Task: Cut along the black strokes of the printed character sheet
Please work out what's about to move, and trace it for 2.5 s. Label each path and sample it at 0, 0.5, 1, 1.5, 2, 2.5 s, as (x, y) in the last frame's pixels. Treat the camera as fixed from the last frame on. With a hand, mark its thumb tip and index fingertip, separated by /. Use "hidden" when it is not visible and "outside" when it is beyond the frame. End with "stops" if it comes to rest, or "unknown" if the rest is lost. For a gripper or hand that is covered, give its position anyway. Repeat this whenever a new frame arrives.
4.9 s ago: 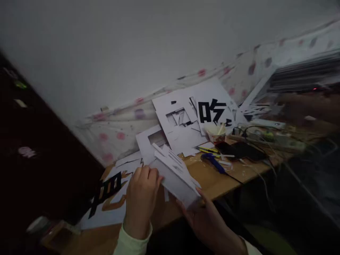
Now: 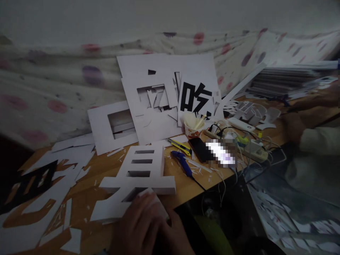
white 3D foam-board Chinese character: (138, 182) (137, 175) (135, 172) stops
left hand: (159, 223)/(162, 208) (147, 209)/(154, 193) (150, 206)/(155, 193) (152, 204)/(158, 195) stops
right hand: (155, 215)/(150, 207) (149, 206)/(152, 187) (184, 212)/(181, 216) (230, 163)/(229, 161) (231, 151)/(229, 149) (226, 153)/(223, 150)

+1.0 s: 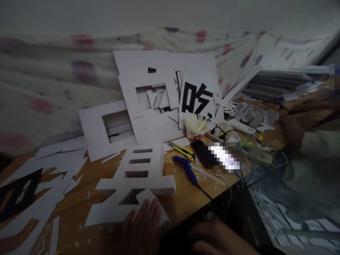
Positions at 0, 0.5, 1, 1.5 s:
right hand: (197, 233)/(192, 237) (238, 169)/(235, 167) (238, 157)/(234, 154) (232, 159)/(228, 154)

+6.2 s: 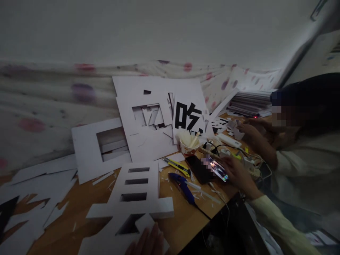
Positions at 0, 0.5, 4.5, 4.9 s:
right hand: (223, 164)/(221, 159) (248, 195)/(238, 190) (232, 174)/(230, 170) (233, 176)/(228, 167)

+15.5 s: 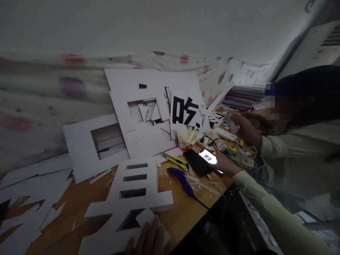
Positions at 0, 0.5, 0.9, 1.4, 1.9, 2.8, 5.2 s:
white 3D foam-board Chinese character: hidden (131, 204) (131, 207) (136, 216) (141, 213) (144, 213) hidden
right hand: (208, 162)/(209, 147) (215, 163)/(215, 154) (203, 241)/(194, 232) outside/(155, 229) (167, 246)/(162, 241) (168, 247)/(163, 238) unknown

